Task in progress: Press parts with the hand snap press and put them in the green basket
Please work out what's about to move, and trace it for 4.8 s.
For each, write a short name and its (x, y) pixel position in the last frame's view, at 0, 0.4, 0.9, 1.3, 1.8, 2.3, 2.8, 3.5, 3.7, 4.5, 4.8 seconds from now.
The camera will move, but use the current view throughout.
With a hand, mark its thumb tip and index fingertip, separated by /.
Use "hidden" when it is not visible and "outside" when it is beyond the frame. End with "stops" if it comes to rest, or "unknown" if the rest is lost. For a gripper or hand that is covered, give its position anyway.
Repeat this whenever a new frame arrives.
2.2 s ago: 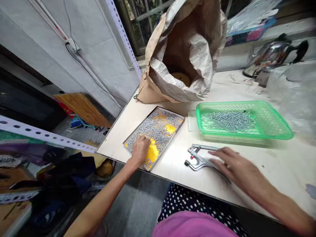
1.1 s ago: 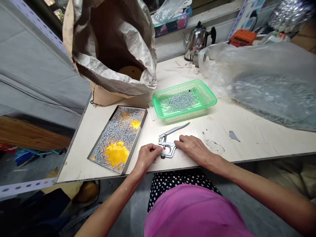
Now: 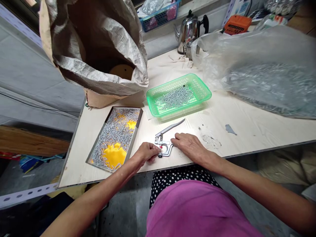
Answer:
silver hand snap press: (168, 144) (169, 147) (170, 149) (171, 151) (171, 151) (172, 152) (174, 150) (173, 144) (165, 142) (159, 149) (157, 156)
small metal pin: (160, 150) (162, 155) (163, 159) (164, 161) (163, 161) (164, 161) hidden hidden hidden hidden (155, 105)
left hand: (164, 149)/(157, 154) (166, 154)/(159, 159) (168, 158)/(161, 163) (169, 161)/(163, 164) (168, 160)/(163, 165) (169, 160)/(164, 164) (177, 157)/(175, 142) (179, 148)/(174, 138) (181, 156)/(179, 143) (132, 169)/(137, 165) (110, 148)/(109, 152)
right hand: (177, 143)/(176, 145) (177, 145)/(177, 147) (179, 150)/(177, 151) (173, 134)/(170, 135) (172, 135)/(174, 136) (185, 155)/(177, 133) (181, 154)/(178, 139) (177, 148)/(176, 137) (177, 139)/(174, 133) (147, 157)/(150, 158) (156, 108)/(156, 109)

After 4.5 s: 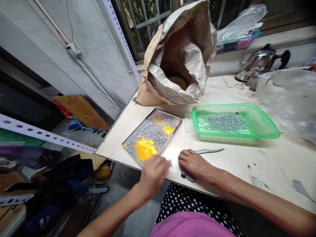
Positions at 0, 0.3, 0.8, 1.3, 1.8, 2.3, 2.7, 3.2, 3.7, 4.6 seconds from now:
silver hand snap press: (197, 163) (196, 169) (198, 167) (200, 167) (202, 167) (203, 169) (202, 171) (203, 172) (202, 172) (214, 168)
small metal pin: hidden hidden hidden (187, 167) (189, 167) (189, 171) (188, 175) (189, 175) (189, 176) hidden
left hand: (169, 168)/(172, 168) (146, 140)/(144, 143) (146, 141)/(147, 143) (190, 165)/(185, 167) (192, 169)/(187, 171) (196, 173)/(186, 172) (193, 179)/(185, 177) (196, 179)/(187, 178) (196, 178)/(186, 179) (215, 171)/(209, 166)
right hand: (180, 165)/(182, 168) (213, 123)/(211, 124) (205, 174)/(202, 173) (206, 172)/(204, 173) (211, 173)/(208, 175) (212, 174)/(208, 177) (210, 174)/(207, 177) (209, 179)/(206, 151) (210, 176)/(210, 158) (216, 169)/(216, 170)

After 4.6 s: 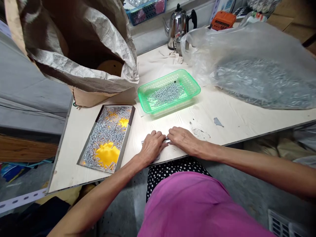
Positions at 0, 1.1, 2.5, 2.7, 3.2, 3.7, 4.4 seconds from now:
silver hand snap press: (165, 141) (153, 141) (156, 147) (156, 147) (156, 149) (156, 150) (163, 147)
left hand: (168, 142)/(165, 140) (178, 189)/(177, 183) (150, 152)/(147, 157) (151, 152)/(146, 157) (154, 158)/(147, 161) (153, 158)/(145, 164) (166, 151)/(165, 135)
right hand: (169, 140)/(170, 140) (144, 156)/(147, 156) (167, 147)/(165, 150) (167, 147)/(165, 150) (165, 151)/(159, 137) (167, 150)/(159, 136) (172, 151)/(167, 137)

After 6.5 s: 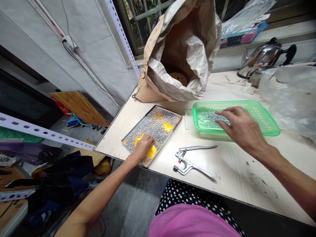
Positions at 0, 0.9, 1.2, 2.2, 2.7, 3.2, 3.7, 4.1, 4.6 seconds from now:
silver hand snap press: (189, 164) (198, 161) (200, 161) (198, 166) (199, 166) (210, 166) (212, 165) (201, 160) (196, 161)
small metal pin: hidden (187, 164) (188, 164) (187, 170) (186, 172) hidden hidden hidden hidden
left hand: (154, 142)/(155, 144) (189, 162)/(184, 164) (193, 164)/(184, 167) (192, 173)/(184, 172) (187, 170)/(181, 173) (206, 174)/(212, 155) (213, 169)/(205, 165) (221, 190)/(222, 173) (234, 216)/(230, 192)
right hand: (219, 120)/(216, 115) (205, 165)/(206, 166) (207, 164)/(206, 166) (209, 174)/(202, 147) (209, 171)/(210, 158) (217, 178)/(215, 156) (216, 167)/(217, 171) (221, 158)/(218, 155) (191, 163)/(190, 163)

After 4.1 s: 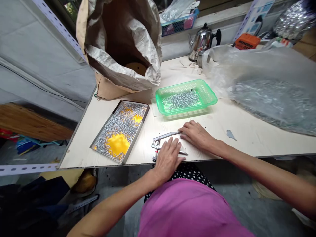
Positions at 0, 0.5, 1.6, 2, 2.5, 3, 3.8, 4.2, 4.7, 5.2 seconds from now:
silver hand snap press: (166, 141) (161, 143) (160, 144) (164, 144) (165, 143) (165, 143) (166, 148) (166, 148) (176, 146) (176, 134)
small metal pin: hidden hidden hidden (143, 140) (155, 148) (155, 148) (156, 154) (156, 155) hidden hidden
left hand: (184, 159)/(183, 145) (193, 174)/(190, 158) (120, 135)/(121, 137) (142, 141)/(142, 142) (156, 145)/(154, 148) (157, 146)/(154, 151) (158, 154)/(153, 159) (156, 152)/(153, 157) (175, 151)/(178, 140) (177, 140)/(177, 135)
right hand: (181, 134)/(180, 132) (159, 147)/(159, 146) (168, 133)/(170, 134) (172, 146)/(172, 148) (175, 147)/(172, 149) (171, 149)/(170, 141) (178, 132)/(177, 135) (177, 154)/(177, 136) (180, 152)/(179, 139) (181, 139)/(179, 134)

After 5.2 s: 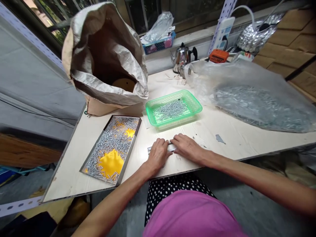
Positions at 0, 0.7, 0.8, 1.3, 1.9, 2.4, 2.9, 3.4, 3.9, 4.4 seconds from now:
silver hand snap press: (169, 147) (159, 157) (160, 158) (155, 164) (162, 159) (163, 157) (164, 157) (164, 161) (163, 161) (166, 160)
small metal pin: hidden hidden hidden hidden hidden (154, 164) (156, 165) (156, 170) (155, 171) hidden
left hand: (171, 152)/(170, 147) (194, 191)/(191, 177) (184, 202)/(184, 193) (116, 156)/(117, 156) (117, 156)/(118, 157) (157, 162)/(154, 166) (160, 165)/(154, 169) (160, 170)/(154, 175) (157, 170)/(153, 177) (171, 162)/(168, 143)
right hand: (175, 151)/(172, 146) (156, 160)/(158, 161) (154, 166)/(157, 166) (150, 139)/(149, 140) (170, 160)/(169, 161) (175, 158)/(171, 161) (174, 158)/(170, 161) (173, 166)/(163, 145) (171, 163)/(166, 149) (171, 163)/(166, 149)

